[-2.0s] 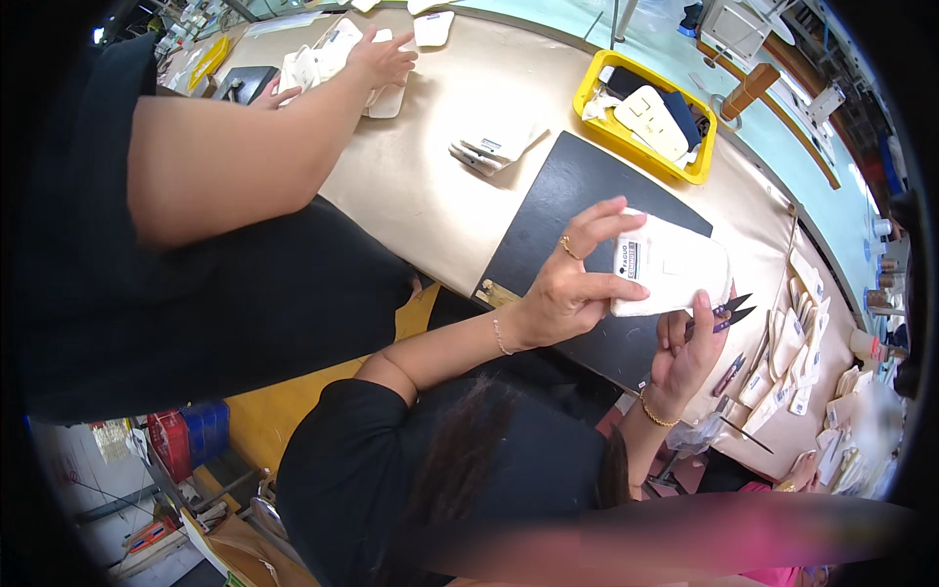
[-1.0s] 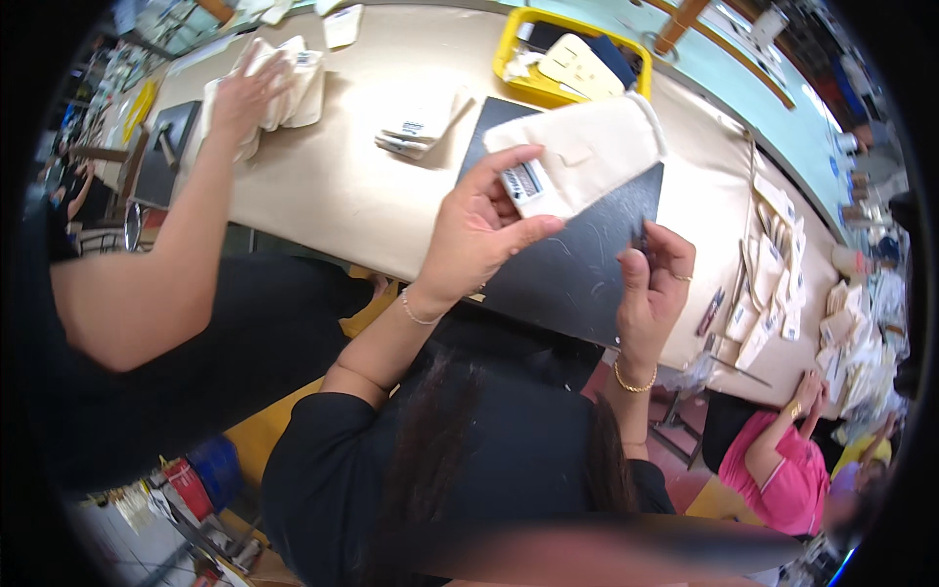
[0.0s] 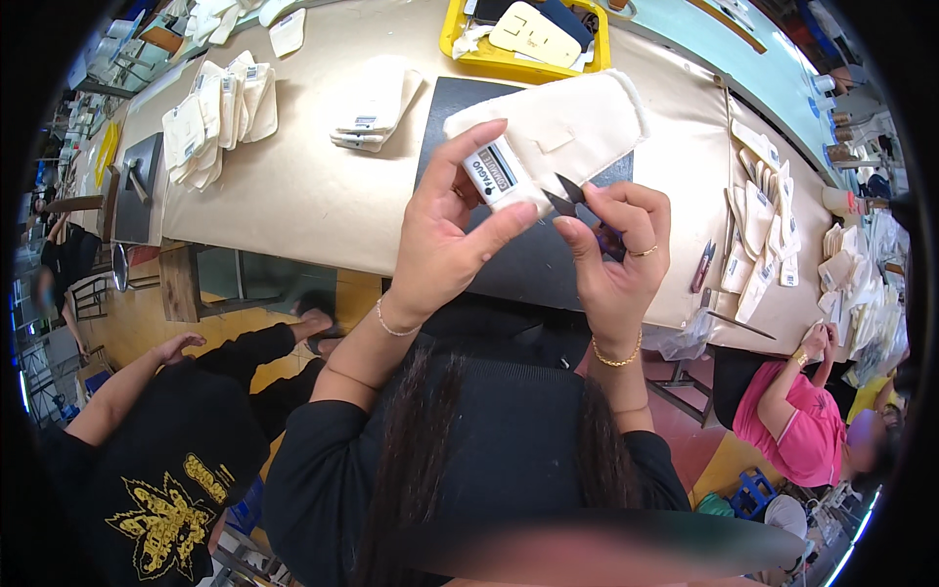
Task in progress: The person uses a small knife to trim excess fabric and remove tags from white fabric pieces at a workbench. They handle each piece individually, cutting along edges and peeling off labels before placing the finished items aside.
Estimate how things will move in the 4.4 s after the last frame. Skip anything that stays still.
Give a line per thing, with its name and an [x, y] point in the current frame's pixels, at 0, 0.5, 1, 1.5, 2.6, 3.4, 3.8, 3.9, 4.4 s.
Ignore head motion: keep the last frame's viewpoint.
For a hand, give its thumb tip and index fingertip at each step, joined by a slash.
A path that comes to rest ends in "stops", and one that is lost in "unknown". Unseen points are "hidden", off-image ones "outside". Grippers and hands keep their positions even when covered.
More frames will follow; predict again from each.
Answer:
white labeled fabric piece: [546, 139] [554, 156] [562, 143] [549, 149] [565, 157] [571, 168] [571, 160] [574, 160] [584, 161]
purple thread snips: [584, 210] [589, 211] [617, 239] [619, 234] [587, 229] [629, 232] [590, 235] stops
left hand: [532, 211]/[498, 121] [520, 203]/[500, 125] [518, 203]/[483, 116] [530, 214]/[495, 118] [527, 219]/[511, 146] [536, 228]/[519, 165] [532, 229]/[518, 163] [532, 228]/[519, 160] [544, 233]/[536, 165]
right hand: [554, 221]/[587, 192] [563, 220]/[587, 192] [576, 240]/[610, 216] [580, 239]/[620, 215] [560, 237]/[589, 215] [614, 252]/[625, 224] [560, 249]/[593, 223] [561, 248]/[593, 222] [572, 246]/[599, 222]

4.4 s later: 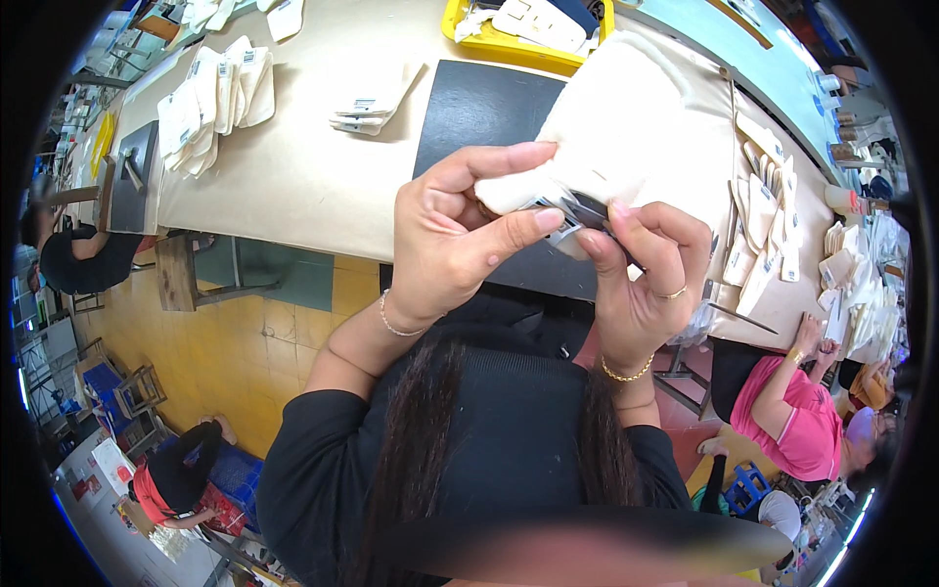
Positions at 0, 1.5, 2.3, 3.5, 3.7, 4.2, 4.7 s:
white labeled fabric piece: [594, 144] [572, 212] [539, 155] [411, 96] hidden hidden hidden
purple thread snips: [602, 220] [624, 232] [712, 231] [573, 183] [577, 186] [588, 193] [588, 193]
small stack of white fabric pieces: [374, 95] [374, 95] [374, 95] [407, 95] [458, 126] [538, 183] [828, 236]
left hand: [552, 216]/[544, 146] [552, 219]/[571, 169] [503, 166]/[497, 111] [404, 111]/[380, 76] [426, 153]/[426, 82] [486, 199]/[515, 123] [583, 211]/[589, 157]
right hand: [580, 231]/[609, 206] [570, 232]/[595, 219] [704, 218]/[671, 218] [560, 195]/[587, 165] [543, 206]/[598, 145] [518, 210]/[541, 152] [820, 245]/[820, 249]

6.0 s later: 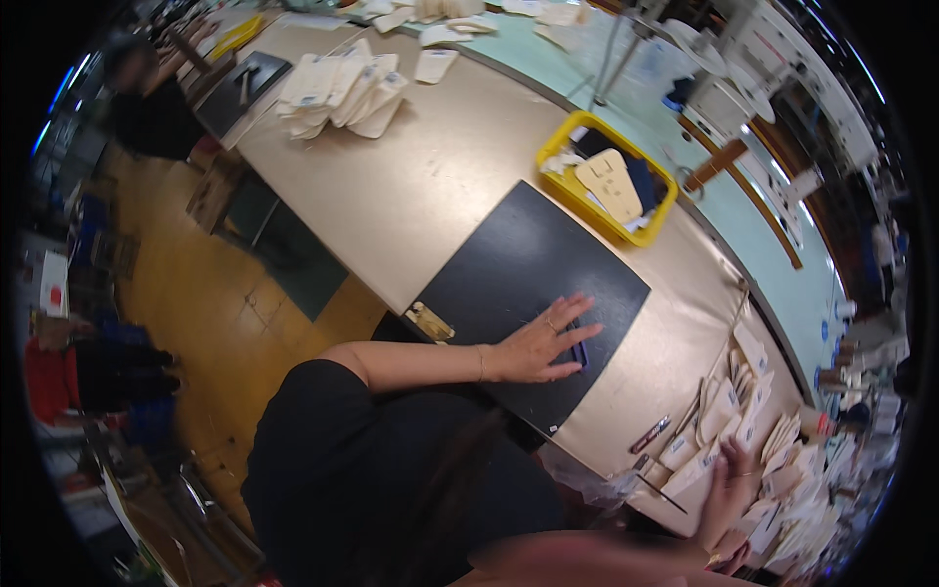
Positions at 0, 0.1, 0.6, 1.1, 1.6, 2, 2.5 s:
large pile of white fabric pieces: [342, 92] [342, 92] [353, 97] [366, 113] [404, 153] [462, 188] [455, 202]
white labeled fabric piece: [434, 66] [434, 66] [434, 66] [434, 66] [434, 66] [434, 66] [469, 90]
left hand: [574, 361]/[596, 317] [547, 297]/[559, 250] [301, 61]/[276, 62] [329, 64]/[336, 67] [390, 113]/[392, 97] [456, 139]/[451, 115] [458, 96]/[446, 81]
right hand: [714, 464]/[729, 443] [639, 453]/[660, 423] [549, 356]/[578, 330] [553, 363]/[583, 341] [552, 363]/[581, 338] [550, 357]/[578, 333] [562, 358]/[572, 336]

